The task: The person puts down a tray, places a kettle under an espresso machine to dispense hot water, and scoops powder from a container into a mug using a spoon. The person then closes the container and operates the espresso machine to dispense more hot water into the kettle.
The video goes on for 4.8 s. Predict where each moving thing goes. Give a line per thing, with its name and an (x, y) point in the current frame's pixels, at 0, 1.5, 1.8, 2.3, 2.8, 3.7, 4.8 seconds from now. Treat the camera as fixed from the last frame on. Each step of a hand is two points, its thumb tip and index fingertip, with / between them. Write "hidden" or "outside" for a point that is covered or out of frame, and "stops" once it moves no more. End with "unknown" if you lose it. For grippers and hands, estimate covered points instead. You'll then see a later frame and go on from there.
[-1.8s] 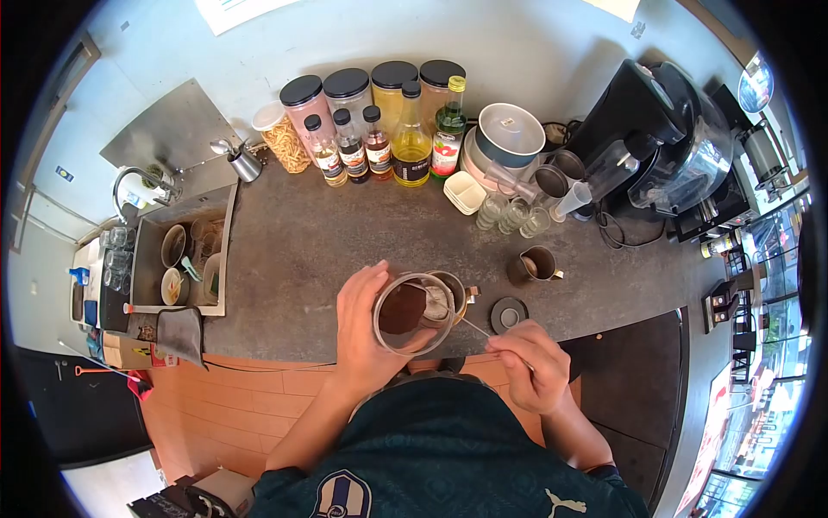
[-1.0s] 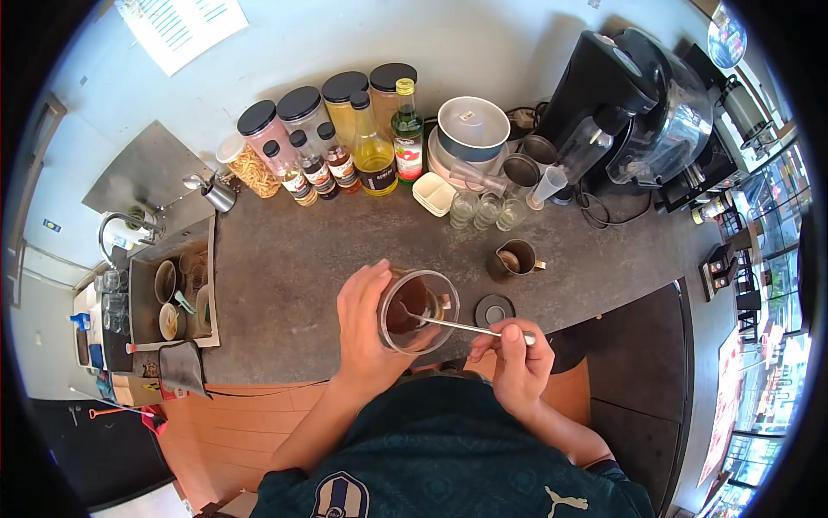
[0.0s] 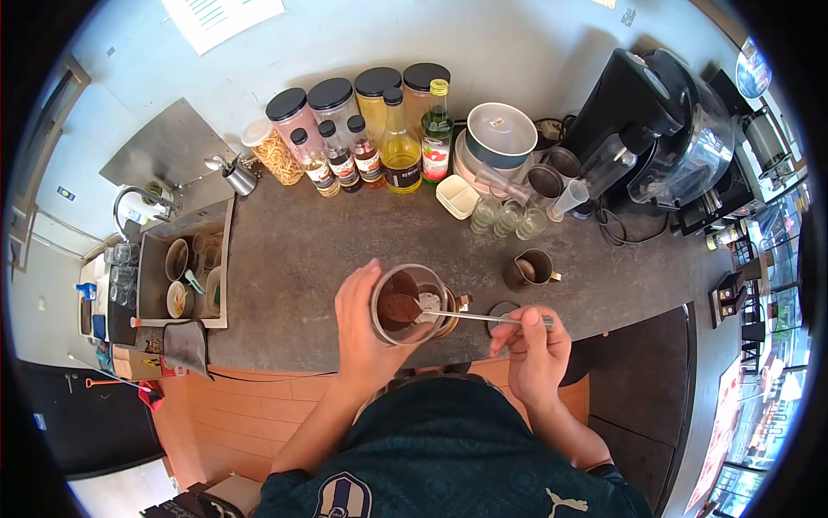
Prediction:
clear plastic jar of brown powder: (406, 303) (352, 310) (358, 316) (387, 333) (393, 331) (359, 312) (364, 316)
long metal spoon: (471, 316) (461, 318) (479, 308) (440, 349) (449, 337) (478, 317) (447, 333)
left hand: (420, 323)/(381, 268) (381, 331)/(326, 283) (386, 336)/(331, 284) (401, 345)/(360, 296) (405, 345)/(364, 298) (380, 331)/(332, 285) (382, 335)/(338, 288)
right hand: (533, 313)/(514, 315) (470, 337)/(474, 322) (546, 333)/(528, 324) (463, 370)/(459, 358) (500, 336)/(482, 336) (532, 318)/(517, 318) (462, 359)/(469, 344)

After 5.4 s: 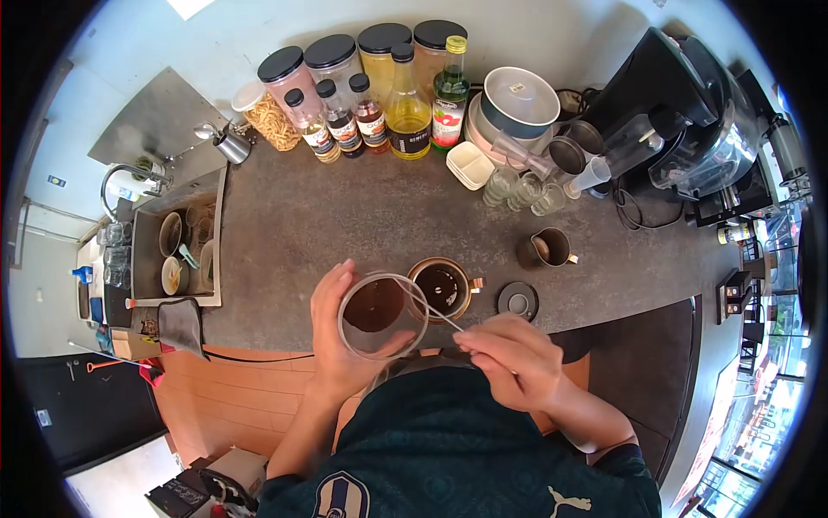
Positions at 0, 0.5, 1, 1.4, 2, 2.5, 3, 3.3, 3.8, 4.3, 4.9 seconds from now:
clear plastic jar of brown powder: (380, 312) (390, 314) (406, 312) (413, 318) (407, 309) (374, 289) (360, 286) (351, 291) (351, 289) (356, 290) (367, 301)
long metal spoon: (444, 317) (443, 327) (459, 330) (464, 326) (465, 314) (516, 303) (460, 312) (461, 304) (468, 304) (483, 306) (445, 302)
left hand: (401, 331)/(348, 271) (405, 328)/(360, 274) (417, 324)/(379, 274) (420, 327)/(388, 277) (415, 323)/(380, 270) (397, 310)/(343, 257) (377, 305)/(329, 252) (370, 311)/(321, 260) (376, 312)/(323, 255) (377, 313)/(328, 257) (395, 328)/(333, 264)
right hand: (476, 351)/(465, 336) (489, 343)/(476, 337) (503, 343)/(489, 333) (517, 319)/(494, 320) (527, 311)/(504, 313) (573, 317)/(555, 317) (469, 337)/(466, 329) (472, 334)/(474, 324) (494, 329)/(491, 324) (510, 338)/(513, 329) (511, 317)/(494, 305)

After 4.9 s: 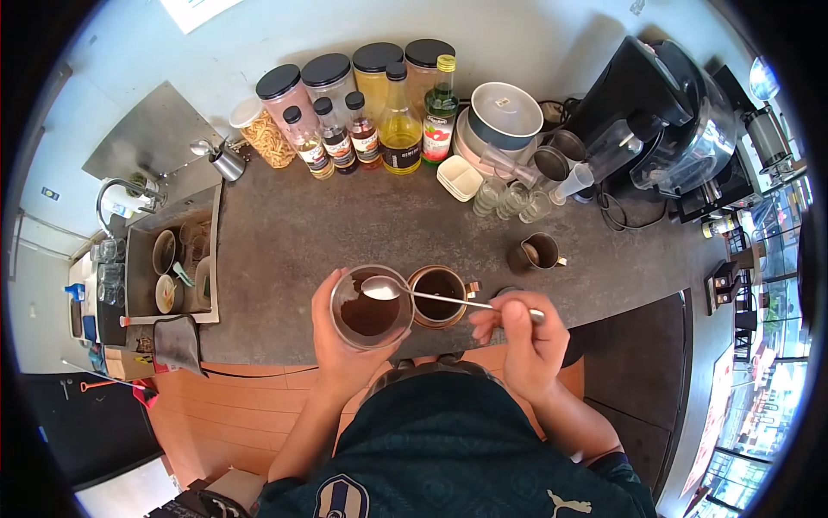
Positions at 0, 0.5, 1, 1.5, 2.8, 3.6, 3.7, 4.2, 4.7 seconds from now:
clear plastic jar of brown powder: (371, 307) (379, 278) (393, 258) (380, 266) (352, 349) (337, 343) (339, 339) (328, 334) (341, 292)
long metal spoon: (450, 299) (554, 245) (545, 255) stops
round black jar lid with gray center: (511, 297) (511, 297) (511, 297) (511, 297) (347, 345) (337, 340) (338, 336) (322, 329) (336, 277)
left hand: (398, 333)/(338, 272) (407, 307)/(343, 250) (417, 287)/(351, 234) (404, 293)/(337, 242) (395, 364)/(320, 306) (386, 360)/(318, 307) (387, 355)/(322, 304) (376, 365)/(333, 286) (385, 310)/(324, 247)
right hand: (510, 310)/(494, 301) (603, 271)/(590, 268) (582, 277)/(570, 276) (556, 296)/(549, 294) (361, 390)/(358, 325) (355, 377)/(325, 303) (350, 375)/(327, 297) (335, 371)/(289, 328) (367, 311)/(305, 245)

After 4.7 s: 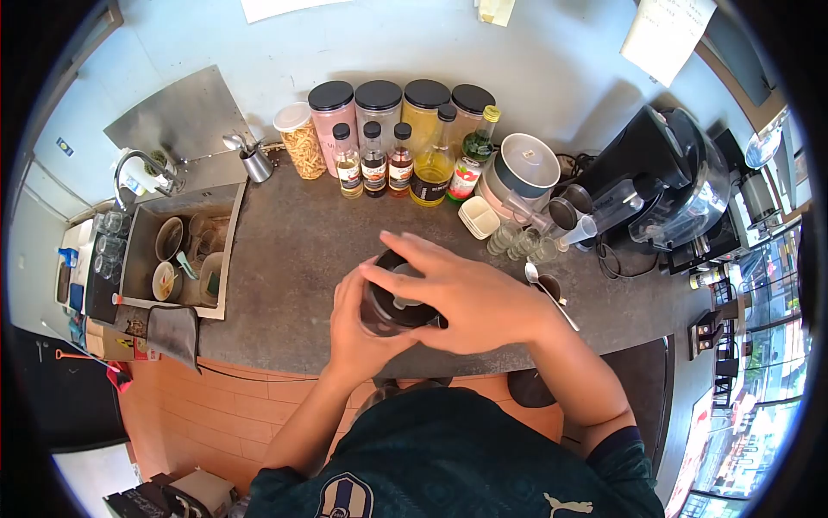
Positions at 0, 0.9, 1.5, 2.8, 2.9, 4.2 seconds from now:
clear plastic jar of brown powder: (393, 303) (399, 245) (421, 230) (425, 226) (425, 226) hidden
round black jar lid with gray center: (405, 287) (400, 232) (421, 219) (423, 215) (423, 215) hidden
left hand: (420, 326)/(372, 261) (420, 265)/(375, 229) (435, 247)/(395, 212) (427, 352)/(416, 336) (421, 367)/(414, 357) (481, 483)/(478, 481)
right hand: (415, 323)/(374, 256) (529, 273)/(528, 248) (496, 333)/(498, 312) (504, 330)/(503, 312) (509, 338)/(507, 322) outside

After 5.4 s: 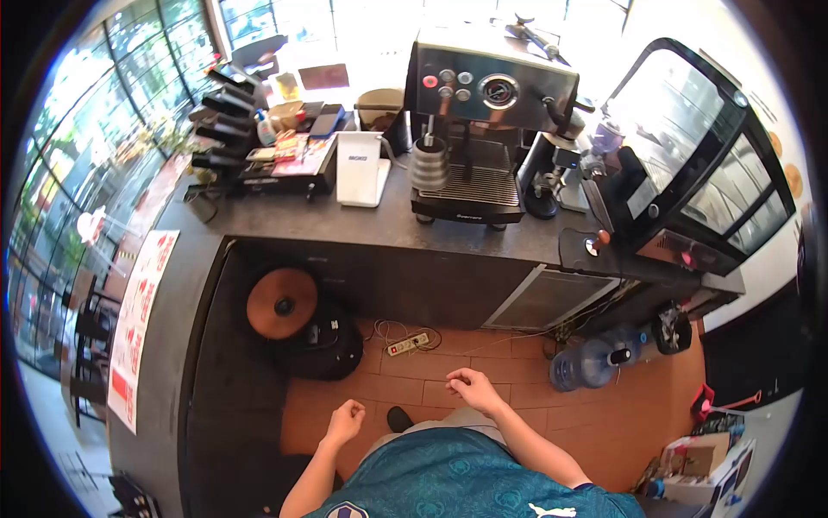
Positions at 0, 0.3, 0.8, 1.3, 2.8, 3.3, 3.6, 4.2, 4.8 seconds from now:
left hand: (364, 409)/(360, 414) (385, 387)/(381, 390) (389, 366)/(382, 372) (357, 399)/(355, 405) (397, 216)/(397, 208) (414, 116)/(402, 84) (410, 112)/(401, 86) (389, 161)/(384, 159) (390, 157)/(388, 156)
right hand: (452, 383)/(447, 380) (491, 362)/(485, 358) (495, 323)/(488, 320) (527, 345)/(525, 343) (553, 135)/(576, 110) (549, 124)/(558, 105) (549, 125)/(560, 108) (479, 171)/(480, 163) (472, 168)/(475, 161)

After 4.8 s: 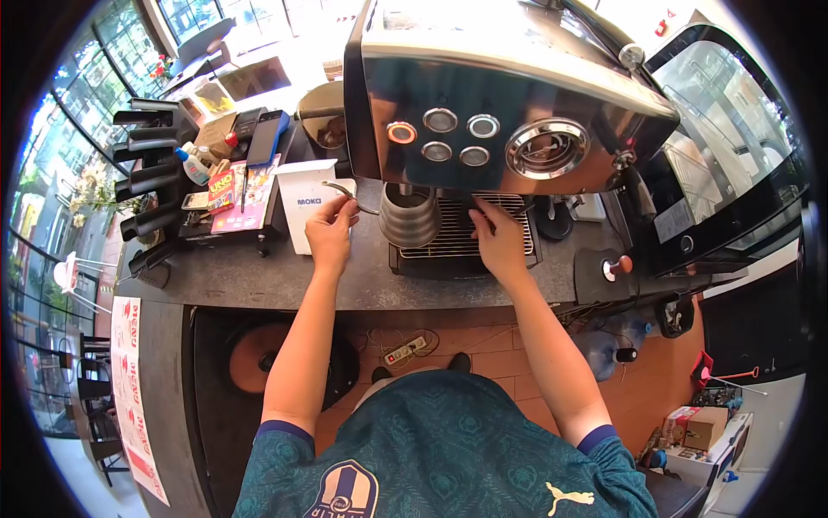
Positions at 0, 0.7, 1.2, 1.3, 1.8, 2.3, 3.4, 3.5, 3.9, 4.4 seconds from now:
left hand: (351, 200)/(350, 196) (355, 197)/(355, 192) (361, 202)/(358, 193) (360, 203)/(359, 195) (363, 204)/(360, 196) (359, 203)/(357, 194) (343, 204)/(328, 189) (361, 182)/(323, 149) (396, 141)/(346, 96) (407, 137)/(350, 95)

